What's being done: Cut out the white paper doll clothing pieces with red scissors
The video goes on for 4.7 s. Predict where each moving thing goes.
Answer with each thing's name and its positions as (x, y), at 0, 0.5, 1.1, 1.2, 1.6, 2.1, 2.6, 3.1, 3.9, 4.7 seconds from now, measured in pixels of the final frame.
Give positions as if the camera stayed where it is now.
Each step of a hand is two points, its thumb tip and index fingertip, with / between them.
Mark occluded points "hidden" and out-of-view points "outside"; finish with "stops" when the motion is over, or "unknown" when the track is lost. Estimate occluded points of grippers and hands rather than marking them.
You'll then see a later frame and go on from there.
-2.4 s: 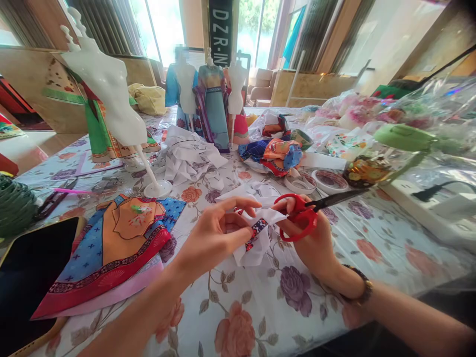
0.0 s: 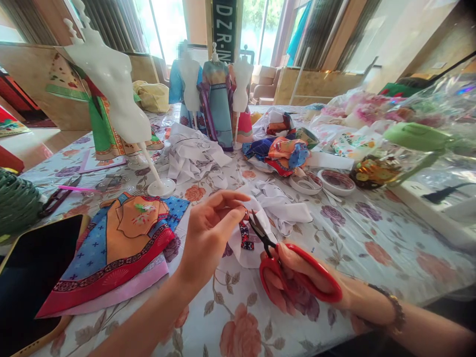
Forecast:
red-handled scissors: (271, 249) (274, 250) (276, 252) (277, 252) (277, 252) (277, 252) (277, 252) (290, 240) (298, 247) (296, 246)
white sheet printed with red doll clothing pieces: (251, 234) (252, 235) (253, 238) (253, 238) (253, 237) (253, 238) (253, 239) (253, 243) stops
narrow dark patterned trim strip: (245, 232) (248, 234) (249, 237) (249, 237) (249, 237) (249, 238) (249, 238) (238, 239) (257, 226) (257, 227)
left hand: (245, 205)/(251, 202) (250, 207)/(257, 205) (249, 209)/(259, 206) (249, 210)/(258, 206) (250, 208)/(259, 205) (250, 210)/(259, 206) (250, 208)/(256, 207) (249, 210)/(255, 202) (255, 219)/(264, 207) (256, 221)/(267, 207)
right hand: (274, 241)/(284, 291) (278, 251)/(286, 293) (283, 259)/(289, 291) (281, 256)/(288, 289) (281, 257)/(290, 290) (281, 259)/(287, 285) (278, 256)/(290, 286) (300, 243)/(316, 279) (304, 261)/(318, 256) (297, 275)/(317, 258)

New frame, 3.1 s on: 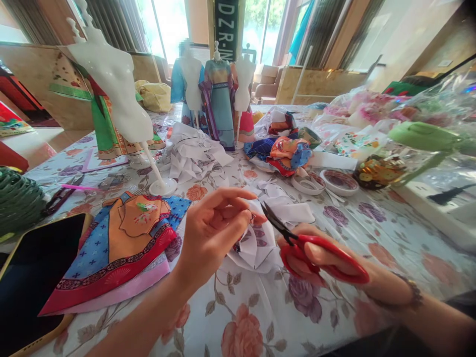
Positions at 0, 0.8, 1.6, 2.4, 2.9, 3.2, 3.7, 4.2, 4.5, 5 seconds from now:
red-handled scissors: (293, 241) (300, 248) (298, 247) (299, 246) (293, 244) (285, 248) (277, 250) (271, 251) stops
narrow dark patterned trim strip: (240, 239) (259, 226) (260, 227) (259, 227) (259, 219) hidden hidden hidden hidden hidden
left hand: (251, 210)/(257, 202) (257, 219)/(267, 207) (258, 221)/(270, 208) (257, 218)/(270, 205) (256, 211)/(266, 204) (254, 209)/(258, 204) (250, 213)/(248, 206) (246, 212)/(248, 208) (244, 212)/(244, 208) (243, 211)/(241, 207)
right hand: (303, 244)/(319, 281) (308, 263)/(321, 257) (300, 276)/(320, 259) (296, 269)/(322, 261) (299, 264)/(311, 264) (285, 265)/(301, 271) (269, 269)/(290, 274) (260, 268)/(282, 275) (259, 267)/(282, 274) (259, 263)/(278, 272)

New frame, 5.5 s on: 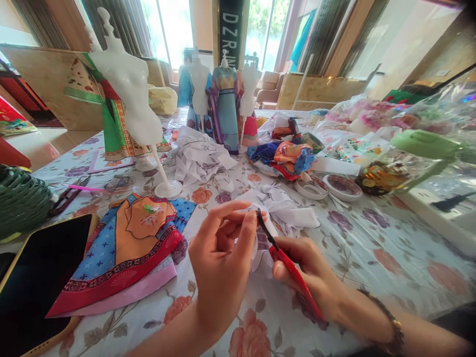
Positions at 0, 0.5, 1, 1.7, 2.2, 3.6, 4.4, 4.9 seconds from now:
red-handled scissors: (279, 251) (278, 249) (296, 221) (285, 216) (282, 219) (276, 214) (284, 209) (293, 211)
white sheet printed with red doll clothing pieces: (261, 252) (261, 249) (260, 239) (256, 234) (256, 234) (256, 234) (256, 234) (260, 220)
narrow dark patterned trim strip: hidden hidden (237, 228) (221, 217) (209, 213) (116, 174) hidden hidden
left hand: (253, 214)/(252, 208) (252, 214)/(252, 208) (238, 196)/(235, 192) (213, 182)/(209, 179) (194, 173)/(188, 173) (125, 168)/(125, 161) (242, 203)/(241, 200) (244, 203)/(242, 198)
right hand: (269, 264)/(287, 274) (264, 262)/(290, 273) (276, 220)/(280, 240) (296, 211)/(287, 215) (296, 215)/(288, 222) (281, 218)/(275, 219) (277, 211)/(281, 218) (278, 217)/(295, 220)

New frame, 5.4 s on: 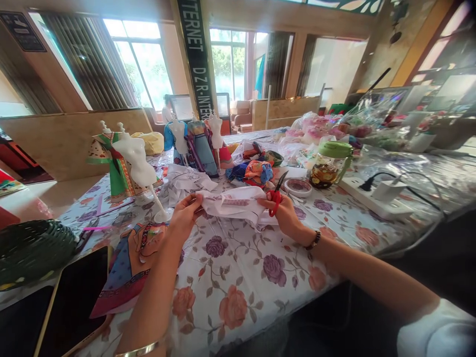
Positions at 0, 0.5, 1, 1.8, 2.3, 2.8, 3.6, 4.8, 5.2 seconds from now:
red-handled scissors: (276, 194) (278, 210) (263, 211) (259, 205) (247, 228) (279, 199) (276, 197) (285, 193) (296, 183)
white sheet printed with red doll clothing pieces: (234, 205) (229, 208) (216, 219) (234, 260) (234, 262) (227, 224) (228, 218) (238, 219) (237, 213)
right hand: (258, 198)/(270, 203) (257, 217)/(269, 217) (250, 227)/(261, 226) (243, 215)/(254, 220) (240, 239)/(248, 236) (260, 202)/(272, 206) (258, 200)/(268, 207) (265, 194)/(276, 202) (273, 183)/(284, 189)

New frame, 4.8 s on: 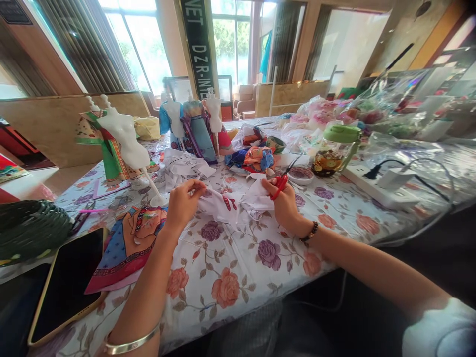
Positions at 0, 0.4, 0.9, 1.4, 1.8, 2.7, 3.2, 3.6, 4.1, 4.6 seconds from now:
red-handled scissors: (283, 178) (296, 168) (307, 161) (285, 165) (262, 184) (275, 177) (271, 175) (269, 173) (269, 175) (266, 181)
white sheet printed with red doll clothing pieces: (233, 203) (232, 197) (236, 187) (213, 192) (210, 194) (226, 192) (239, 204) (236, 208) (233, 210) (231, 211)
left hand: (206, 189)/(208, 189) (205, 192)/(208, 187) (204, 184)/(199, 185) (185, 169)/(182, 174) (197, 171)/(193, 173) (196, 191)/(201, 189) (218, 218)/(207, 214) (233, 197)/(231, 189) (227, 201)/(225, 196) (228, 191)/(225, 196)
right hand: (262, 178)/(274, 187) (271, 167)/(283, 174) (283, 154)/(297, 163) (264, 173)/(279, 175) (248, 197)/(262, 196) (248, 191)/(268, 190) (253, 192)/(266, 188) (260, 198)/(266, 190) (261, 204)/(264, 190) (251, 206)/(264, 196)

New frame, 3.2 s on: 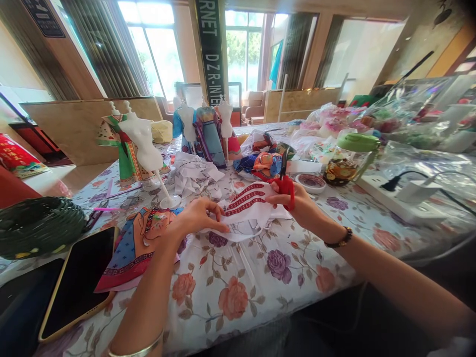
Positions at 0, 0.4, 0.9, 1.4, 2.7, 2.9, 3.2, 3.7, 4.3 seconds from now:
red-handled scissors: (283, 181) (282, 180) (282, 182) (279, 188) (268, 202) (270, 200) (269, 202) (264, 206) (259, 228)
white sheet printed with red doll clothing pieces: (249, 210) (246, 214) (243, 216) (241, 217) (241, 227) (240, 225) (239, 224) (229, 219) (224, 221)
left hand: (227, 223)/(216, 219) (243, 202)/(241, 194) (237, 207)/(235, 201) (239, 196)/(235, 201) (250, 204)/(245, 194) (247, 206)/(244, 191) (247, 204)/(245, 199) (237, 194)/(235, 188) (231, 205)/(234, 193)
right hand: (265, 199)/(278, 195) (272, 205)/(278, 197) (272, 211)/(276, 197) (262, 213)/(275, 203) (249, 219)/(263, 215) (251, 218)/(264, 213) (249, 218)/(262, 214) (253, 210)/(263, 223) (248, 237)/(275, 246)

